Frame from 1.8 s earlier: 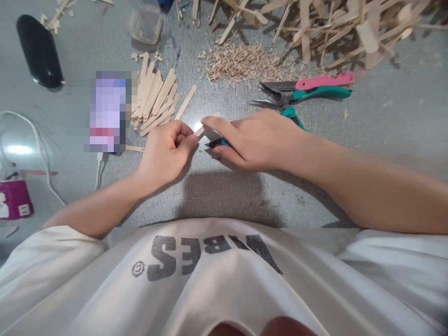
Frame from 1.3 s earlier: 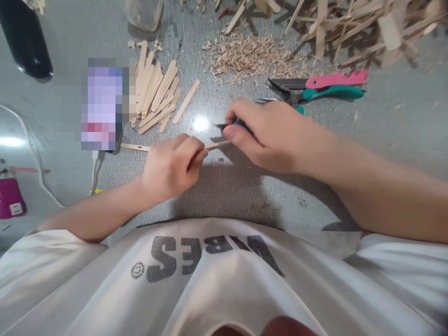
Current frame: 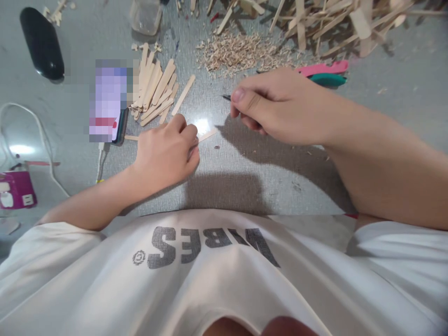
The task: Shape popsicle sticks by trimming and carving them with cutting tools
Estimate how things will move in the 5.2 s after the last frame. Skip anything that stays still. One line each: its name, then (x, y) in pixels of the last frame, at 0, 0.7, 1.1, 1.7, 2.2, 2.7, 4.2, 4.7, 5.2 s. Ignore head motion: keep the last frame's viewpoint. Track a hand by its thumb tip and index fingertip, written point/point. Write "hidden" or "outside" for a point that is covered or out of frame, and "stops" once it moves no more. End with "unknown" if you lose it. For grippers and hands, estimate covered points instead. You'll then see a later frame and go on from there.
wooden popsicle stick: (203, 137) (206, 142) (208, 144) (208, 145) (208, 144) (207, 145) (208, 147) stops
blue utility knife: (242, 105) (233, 123) (239, 138) (244, 167) (217, 156) (277, 186) hidden hidden hidden
left hand: (193, 147)/(190, 144) (191, 148)/(190, 151) (199, 160)/(208, 139) (202, 159)/(216, 141) (204, 158)/(215, 139) (206, 158)/(213, 143) (204, 163)/(216, 145) (203, 163)/(215, 146) (205, 165)/(209, 149)
right hand: (226, 97)/(243, 122) (214, 113)/(238, 138) (222, 129)/(244, 153) (211, 153)/(228, 173) (209, 153)/(224, 172) (212, 155)/(224, 168) unknown

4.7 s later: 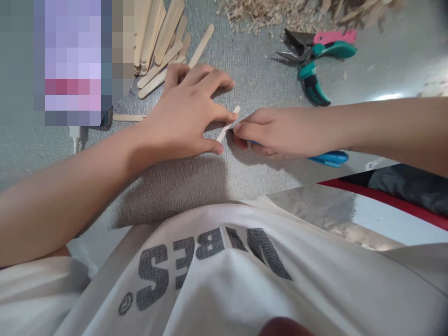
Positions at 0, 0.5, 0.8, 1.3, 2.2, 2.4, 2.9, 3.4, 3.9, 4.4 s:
wooden popsicle stick: (227, 125) (226, 124) (226, 125) (226, 125) (226, 125) (227, 125) (226, 125) (227, 126) (223, 124) (224, 105)
blue utility knife: hidden hidden (267, 151) (268, 152) hidden hidden hidden (341, 158) (335, 133) (328, 101)
left hand: (222, 145)/(233, 125) (220, 149)/(222, 129) (220, 149)/(224, 127) (221, 148)/(226, 127) (218, 151)/(220, 133) (217, 152)/(220, 133) (218, 153)/(219, 133) (218, 152)/(219, 133) (218, 145)/(224, 123) (205, 122)/(194, 126)

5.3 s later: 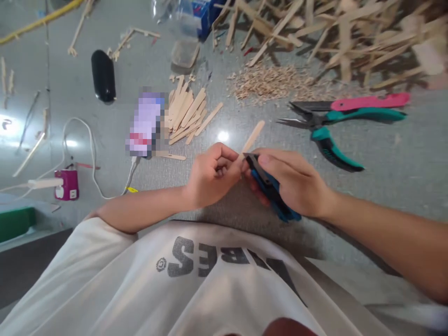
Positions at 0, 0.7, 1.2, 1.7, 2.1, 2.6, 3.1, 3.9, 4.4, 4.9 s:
wooden popsicle stick: (249, 144) (245, 147) (245, 151) (247, 155) (247, 154) (252, 145) (265, 161) (236, 138) (238, 141) (247, 154)
blue utility knife: (272, 190) (271, 194) (273, 202) (283, 210) (283, 208) (273, 191) (280, 181) (279, 134) (289, 146) (289, 146)
pink folding knife: (348, 104) (348, 104) (348, 104) (348, 104) (348, 104) (348, 104) (348, 104) (348, 104) (332, 100) (346, 100)
left hand: (249, 160)/(233, 166) (245, 164)/(230, 169) (248, 166)/(229, 172) (240, 171)/(232, 179) (243, 172)/(233, 178) (251, 159)/(236, 163) (248, 171)/(242, 177) (236, 151)/(241, 169) (237, 155)/(224, 156) (232, 163)/(230, 163)
right hand: (246, 157)/(252, 182) (248, 158)/(255, 183) (250, 162)/(254, 183) (241, 159)/(263, 191) (242, 161)/(264, 189) (250, 153)/(254, 175) (262, 157)/(267, 163) (267, 130)/(276, 113) (339, 103)/(335, 102) (348, 101)/(352, 113)

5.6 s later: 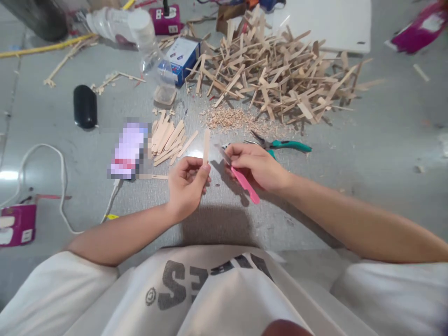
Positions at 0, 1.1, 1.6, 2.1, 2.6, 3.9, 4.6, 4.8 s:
wooden popsicle stick: (206, 154) (214, 159) (216, 162) stops
pink folding knife: (239, 175) (244, 181) (246, 186) (244, 190) stops
left hand: (215, 161)/(202, 168) (218, 168)/(208, 174) (217, 173)/(211, 177) stops
right hand: (226, 166)/(231, 163) (214, 171)/(227, 174) (217, 170)/(225, 174) (219, 173)/(227, 174) (219, 173)/(228, 175) stops

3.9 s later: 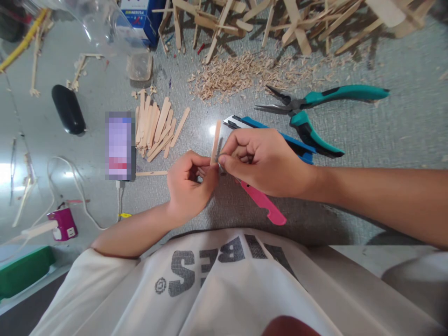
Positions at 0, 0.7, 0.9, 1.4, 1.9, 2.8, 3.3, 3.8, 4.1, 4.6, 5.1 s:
left hand: (215, 164)/(211, 170) (215, 165)/(211, 171) (216, 165)/(212, 171) (216, 165)/(211, 171) (218, 162)/(212, 170) (218, 167)/(216, 171) (219, 167)/(218, 172) (224, 164)/(213, 170) (223, 164)/(211, 170) (226, 165)/(211, 168) (224, 161)/(210, 169)
right hand: (218, 163)/(229, 165) (216, 163)/(233, 164) (218, 163)/(233, 164) (215, 164)/(232, 163) (219, 164)/(229, 166) (219, 164)/(231, 166) (219, 163)/(234, 166) (212, 166)/(229, 164) (208, 168)/(227, 167) (213, 167)/(228, 166) (214, 163)/(227, 163)

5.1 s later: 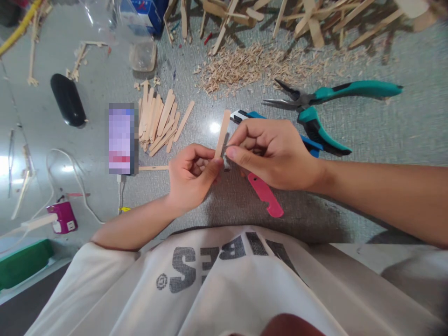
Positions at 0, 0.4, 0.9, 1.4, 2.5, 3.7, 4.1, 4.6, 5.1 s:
wooden popsicle stick: (221, 142) (222, 144) (220, 146) (222, 143) (223, 145) (224, 154) (222, 155) stops
pink folding knife: (255, 183) (255, 184) (254, 184) (252, 183) (253, 183) (248, 182) stops
left hand: (230, 156)/(215, 164) (230, 159)/(217, 165) (230, 159)/(222, 172) (232, 158)/(219, 170) (235, 162)/(220, 179) (130, 152)/(114, 121) (124, 143)/(122, 134) (127, 145)/(124, 136) (134, 142)/(124, 131)

